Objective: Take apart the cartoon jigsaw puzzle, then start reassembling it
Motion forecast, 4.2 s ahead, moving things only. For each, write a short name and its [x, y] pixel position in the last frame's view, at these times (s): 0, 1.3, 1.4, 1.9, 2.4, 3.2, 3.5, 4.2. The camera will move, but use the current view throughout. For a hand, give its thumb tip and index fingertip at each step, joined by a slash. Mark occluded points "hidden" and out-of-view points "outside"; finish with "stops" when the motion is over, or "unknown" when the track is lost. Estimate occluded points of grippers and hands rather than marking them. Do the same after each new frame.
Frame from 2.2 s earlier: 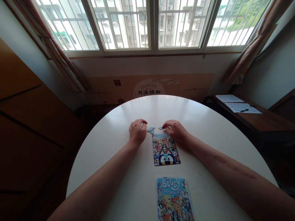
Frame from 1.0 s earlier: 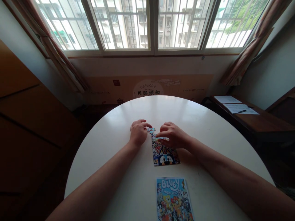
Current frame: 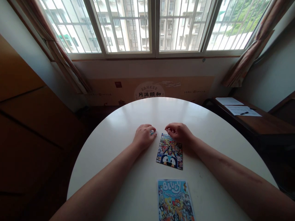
left hand: [155, 133]/[156, 131] [157, 134]/[157, 134] [157, 133]/[157, 134] [156, 134]/[157, 134] [155, 131]/[155, 132] [154, 136]/[160, 126] [150, 134]/[157, 124] [152, 132]/[158, 127]
right hand: [167, 131]/[165, 131] [166, 138]/[162, 138] [166, 137]/[162, 138] [165, 137]/[161, 137] [163, 135]/[160, 132] [164, 131]/[162, 131] [165, 128]/[161, 126] [167, 134]/[163, 133]

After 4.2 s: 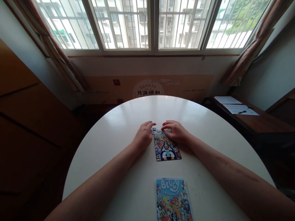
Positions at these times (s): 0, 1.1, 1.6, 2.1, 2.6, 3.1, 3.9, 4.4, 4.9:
small jigsaw piece: hidden [166, 131] [166, 130] [159, 130] [156, 128] [154, 130] hidden hidden hidden
left hand: [151, 130]/[156, 125] [160, 137]/[161, 133] [159, 135]/[160, 133] [158, 130]/[158, 131] [152, 127]/[153, 129] [148, 129]/[148, 127] [163, 140]/[169, 137] stops
right hand: [166, 132]/[162, 131] [168, 132]/[165, 133] [168, 130]/[164, 130] [162, 130]/[160, 130] [168, 124]/[164, 122] [170, 129]/[167, 132] [169, 129]/[167, 130] [169, 130]/[167, 130] [171, 132]/[168, 133]

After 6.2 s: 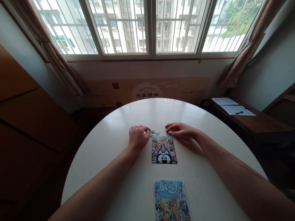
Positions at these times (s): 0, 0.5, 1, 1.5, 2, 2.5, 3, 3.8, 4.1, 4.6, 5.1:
small jigsaw piece: [169, 134] [169, 135] [171, 132] [171, 134] [164, 133] [148, 130] [149, 131] hidden hidden hidden hidden
left hand: [149, 130]/[151, 132] [171, 150]/[172, 139] [171, 150]/[171, 139] [170, 149]/[170, 138] [162, 139]/[167, 136] [147, 124]/[149, 133] [144, 125]/[145, 131] [156, 139]/[154, 137] stops
right hand: [172, 135]/[167, 133] [172, 136]/[167, 135] [173, 136]/[171, 134] [173, 134]/[171, 132] [166, 134]/[166, 131] [166, 130]/[164, 130] [165, 134]/[162, 134] [162, 140]/[159, 140] [166, 133]/[161, 134] [165, 136]/[159, 137] [163, 140]/[158, 141]

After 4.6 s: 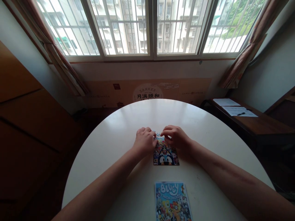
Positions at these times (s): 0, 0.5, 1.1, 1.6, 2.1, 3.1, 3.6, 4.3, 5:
left hand: [157, 140]/[156, 137] [156, 140]/[156, 137] [155, 139]/[157, 135] [154, 137]/[157, 135] [154, 137]/[157, 138] [154, 137]/[158, 136] [154, 139]/[158, 140] [154, 136]/[157, 137] [156, 133]/[157, 132]
right hand: [166, 137]/[160, 138] [164, 141]/[159, 142] [164, 141]/[160, 142] [163, 143]/[157, 143] [163, 143]/[159, 145] [163, 143]/[156, 144] [162, 143]/[157, 146] [161, 141]/[160, 141] [160, 135]/[159, 136]

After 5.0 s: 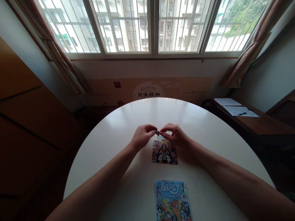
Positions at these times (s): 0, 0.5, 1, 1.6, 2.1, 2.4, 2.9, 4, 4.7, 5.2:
cartoon jigsaw puzzle: [165, 150] [165, 150] [165, 150] [164, 150] [165, 155] [165, 157] stops
left hand: [156, 132]/[158, 131] [150, 129]/[151, 127] [150, 131]/[152, 130] [158, 140]/[159, 140] [156, 151]/[157, 151] [156, 147]/[157, 144] [156, 147]/[154, 147] [159, 144]/[162, 142] stops
right hand: [160, 134]/[160, 134] [162, 130]/[162, 131] [162, 129]/[159, 127] [168, 130]/[163, 131] [169, 131]/[164, 131] [170, 135]/[164, 134] [169, 140]/[163, 137] [166, 143]/[162, 141] [166, 143]/[164, 144] [168, 142]/[165, 141]

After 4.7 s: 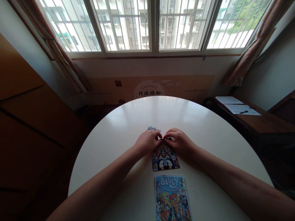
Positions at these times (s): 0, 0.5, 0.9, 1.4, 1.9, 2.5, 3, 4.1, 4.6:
small jigsaw piece: [163, 139] [163, 139] [163, 139] [162, 139] [161, 138] [160, 133] [151, 129] hidden hidden
left hand: [160, 141]/[162, 140] [159, 141]/[162, 141] [160, 140]/[163, 141] [159, 138]/[162, 139] [158, 139]/[162, 139] [158, 135]/[161, 135] [152, 130]/[153, 129] [159, 135]/[160, 133] [164, 141]/[162, 140]
right hand: [166, 140]/[163, 141] [168, 139]/[165, 138] [167, 140]/[164, 141] [167, 141]/[163, 142] [164, 147]/[159, 147] [164, 147]/[160, 147] [164, 147]/[159, 146] [171, 136]/[166, 134] [171, 140]/[168, 138]

